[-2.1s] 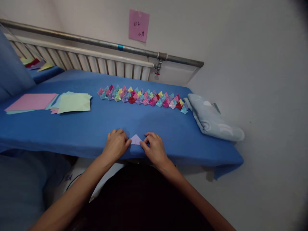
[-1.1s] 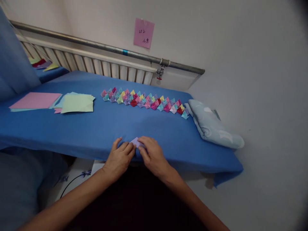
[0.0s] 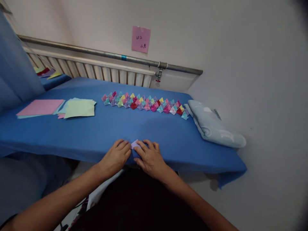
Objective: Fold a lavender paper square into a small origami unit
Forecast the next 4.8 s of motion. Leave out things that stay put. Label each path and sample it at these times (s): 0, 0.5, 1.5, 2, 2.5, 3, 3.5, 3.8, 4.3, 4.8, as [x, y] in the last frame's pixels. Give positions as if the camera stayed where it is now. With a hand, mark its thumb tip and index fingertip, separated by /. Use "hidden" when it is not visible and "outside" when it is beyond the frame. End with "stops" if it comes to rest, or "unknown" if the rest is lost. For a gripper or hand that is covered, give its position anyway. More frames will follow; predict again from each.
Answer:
folded lavender paper: [135, 144] [139, 145] [140, 144] [141, 144] [142, 143] [144, 138] [145, 132] stops
left hand: [127, 152]/[132, 151] [135, 147]/[138, 145] [138, 148]/[138, 144] [138, 145]/[138, 144] [139, 143]/[137, 142] [137, 138]/[135, 140] [140, 138]/[141, 139] [140, 138]/[141, 140] [138, 137]/[139, 139] [138, 135]/[140, 138]
right hand: [135, 159]/[133, 148] [138, 159]/[137, 144] [146, 145]/[142, 144] [145, 143]/[143, 145] [146, 142]/[143, 143] [147, 141]/[147, 134] [145, 138]/[146, 135] [146, 137]/[142, 135] [144, 135]/[143, 136] [145, 134]/[145, 135]

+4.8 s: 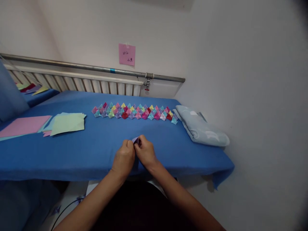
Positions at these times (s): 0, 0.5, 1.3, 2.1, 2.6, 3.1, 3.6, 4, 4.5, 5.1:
folded lavender paper: [136, 141] [137, 142] [135, 145] [132, 149] [132, 151] [135, 159] [135, 163] [136, 164] [136, 158] [135, 156]
left hand: [130, 146]/[132, 148] [131, 145]/[133, 147] [130, 146]/[134, 143] [132, 150]/[129, 141] [133, 153]/[133, 149] [134, 158]/[134, 162] [135, 160]/[134, 165] [136, 161]/[135, 166] [138, 163]/[137, 167] [136, 163]/[133, 171]
right hand: [136, 143]/[136, 144] [137, 142]/[134, 140] [139, 144]/[134, 140] [136, 150]/[135, 151] [137, 151]/[138, 157] [137, 153]/[137, 159] [137, 154]/[138, 159] [137, 153]/[138, 158] [139, 149]/[138, 154] [136, 148]/[137, 153]

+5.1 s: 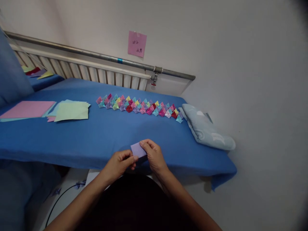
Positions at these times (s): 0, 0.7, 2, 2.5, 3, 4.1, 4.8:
folded lavender paper: [139, 150] [131, 151] [130, 150] [130, 150] [131, 149] [131, 151] [132, 152]
left hand: [139, 157]/[136, 164] [124, 151]/[125, 153] [125, 155]/[130, 151] [126, 152]/[128, 150] [126, 151]/[130, 148] [129, 152]/[135, 149] [129, 150]/[134, 144]
right hand: [141, 142]/[141, 147] [130, 143]/[131, 146] [134, 156]/[130, 151] [134, 155]/[131, 150] [135, 154]/[131, 152] [135, 153]/[132, 152] [137, 150]/[134, 150]

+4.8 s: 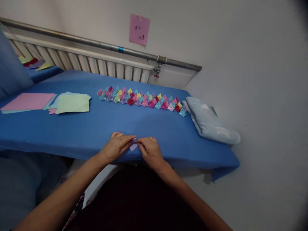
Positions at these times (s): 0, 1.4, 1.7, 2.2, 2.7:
left hand: [131, 142]/[136, 137] [120, 145]/[130, 141] [122, 145]/[128, 141] [132, 137]/[134, 137] [132, 141]/[136, 139]
right hand: [138, 142]/[136, 143] [138, 149]/[135, 142] stops

